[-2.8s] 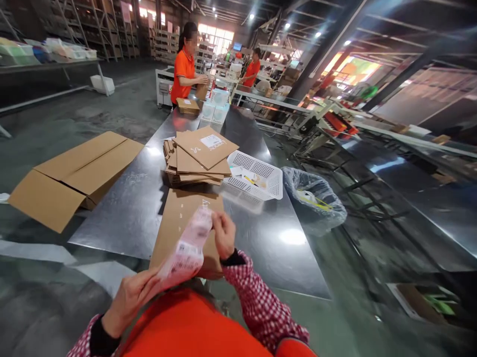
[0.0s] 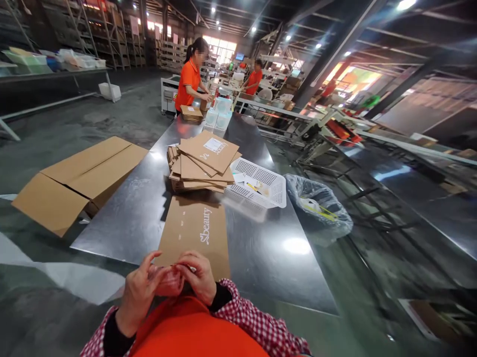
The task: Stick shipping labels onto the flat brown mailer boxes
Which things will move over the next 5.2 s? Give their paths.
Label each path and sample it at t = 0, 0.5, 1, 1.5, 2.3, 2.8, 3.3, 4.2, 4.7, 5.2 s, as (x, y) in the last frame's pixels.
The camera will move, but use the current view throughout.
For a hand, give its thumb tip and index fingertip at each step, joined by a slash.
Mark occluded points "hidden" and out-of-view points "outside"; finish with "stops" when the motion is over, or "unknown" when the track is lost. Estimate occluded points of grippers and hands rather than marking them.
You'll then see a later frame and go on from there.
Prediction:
strip of shipping labels on backing paper: (170, 282) (182, 296) (170, 288) (167, 300) (136, 256) (161, 270) (177, 280) (177, 281) (182, 305) (162, 296)
flat brown mailer with white script: (194, 240) (194, 240) (194, 240) (198, 252) (210, 153) (210, 153) (210, 153) (210, 153) (210, 153) hidden
flat brown mailer with white script: hidden hidden hidden hidden (194, 235) (194, 235) (194, 235) (194, 243) (224, 202) (215, 157)
white shipping label: hidden (197, 223) (194, 222) (203, 233) (215, 148) (215, 148) (215, 148) (215, 148) (215, 148) hidden
white shipping label: hidden hidden hidden hidden hidden hidden (204, 221) (197, 227) (226, 185) (221, 154)
left hand: (166, 268)/(163, 254) (167, 280)/(171, 279) (164, 277)/(171, 275) (158, 291)/(165, 289) (106, 243)/(113, 233) (158, 268)/(154, 255) (159, 277)/(160, 281) (162, 280)/(164, 283) (169, 299)/(172, 301) (155, 292)/(161, 287)
right hand: (177, 267)/(174, 270) (198, 216)/(201, 209) (189, 223)/(194, 209) (232, 257)/(234, 245) (159, 281)/(148, 272) (166, 269)/(166, 257) (207, 214)/(208, 213) (222, 236)/(223, 234) (259, 201)/(256, 196) (172, 318)/(168, 267)

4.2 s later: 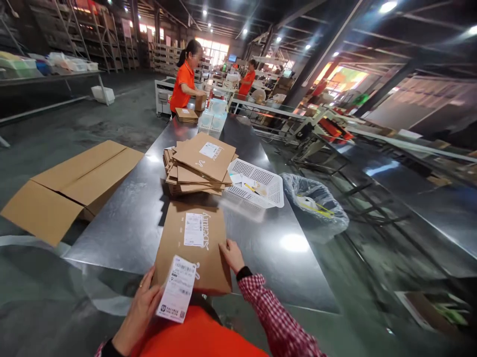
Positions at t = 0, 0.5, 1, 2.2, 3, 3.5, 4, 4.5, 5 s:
strip of shipping labels on backing paper: (177, 289) (183, 314) (161, 306) (181, 295) (178, 295) (175, 301) (171, 308) (167, 297) (177, 296)
flat brown mailer with white script: (193, 248) (222, 205) (211, 160) (211, 160) (211, 160) (211, 160) hidden hidden hidden
flat brown box with small logo: hidden (193, 256) (193, 256) (193, 256) (192, 250) (218, 220) (209, 162) stops
white shipping label: (196, 230) (224, 186) (217, 155) (217, 155) (217, 155) (217, 155) hidden hidden hidden
white shipping label: hidden hidden hidden (194, 226) (193, 231) (215, 203) (211, 155) stops
left hand: (161, 288)/(163, 291) (169, 309)/(172, 309) (153, 303)/(160, 295) (163, 291)/(164, 292) (160, 294)/(163, 296) unknown
right hand: (221, 239)/(223, 236) (257, 203)/(253, 197) (172, 329)/(166, 275) (196, 223)/(199, 212) (221, 237)/(223, 234) (255, 219)/(253, 207) (179, 305)/(174, 288) (173, 285)/(172, 285) (198, 222)/(200, 220)

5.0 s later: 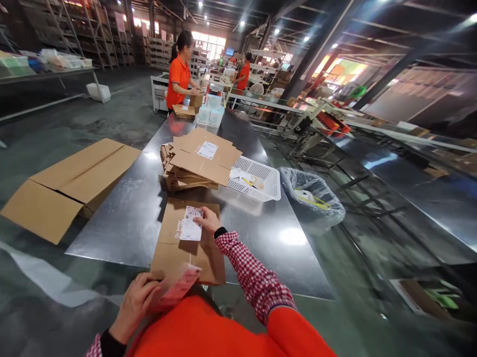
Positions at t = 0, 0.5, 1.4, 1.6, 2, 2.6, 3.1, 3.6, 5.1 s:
strip of shipping labels on backing paper: (176, 286) (166, 288) (159, 283) (161, 286) (143, 280) (164, 281) (175, 285) (172, 282) (144, 277)
flat brown box with small logo: (189, 241) (189, 241) (213, 181) (205, 161) (206, 158) (206, 158) (206, 158) (206, 158) hidden
white shipping label: (192, 223) (186, 225) (212, 165) (206, 152) (206, 151) (206, 151) (206, 151) (206, 151) hidden
left hand: (157, 286)/(160, 286) (157, 280)/(162, 283) (147, 277)/(154, 276) (147, 275)/(153, 277) (118, 252)/(114, 234) (163, 268)/(157, 257) (162, 283)/(165, 280) (160, 281)/(166, 272) (121, 266)/(127, 268)
right hand: (196, 216)/(198, 214) (183, 227)/(188, 211) (250, 182)/(247, 173) (222, 181)/(217, 169) (156, 292)/(147, 285) (174, 267)/(171, 269) (192, 220)/(195, 211) (183, 225)/(186, 212) unknown

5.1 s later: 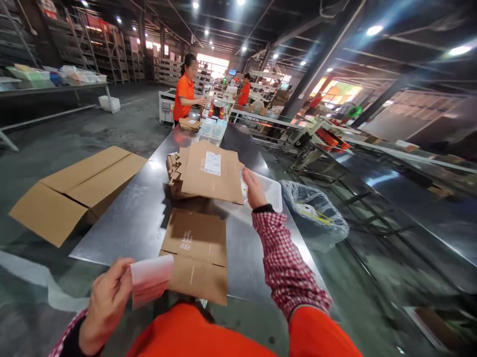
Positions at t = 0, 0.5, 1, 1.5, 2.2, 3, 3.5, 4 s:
strip of shipping labels on backing paper: (151, 279) (157, 282) (166, 291) (176, 295) (173, 293) (161, 270) (182, 322) (180, 318)
flat brown box with small logo: (195, 255) (195, 255) (195, 255) (195, 255) (195, 255) (220, 169) (216, 172) (216, 172)
white shipping label: hidden hidden hidden (194, 235) (193, 235) (216, 155) (211, 157) (211, 157)
left hand: (131, 267)/(135, 269) (137, 258)/(130, 236) (165, 278)/(161, 266) (164, 292)/(164, 299) (159, 290)/(160, 293) (154, 283)/(151, 286) (174, 311)/(161, 285) (170, 317)/(167, 333)

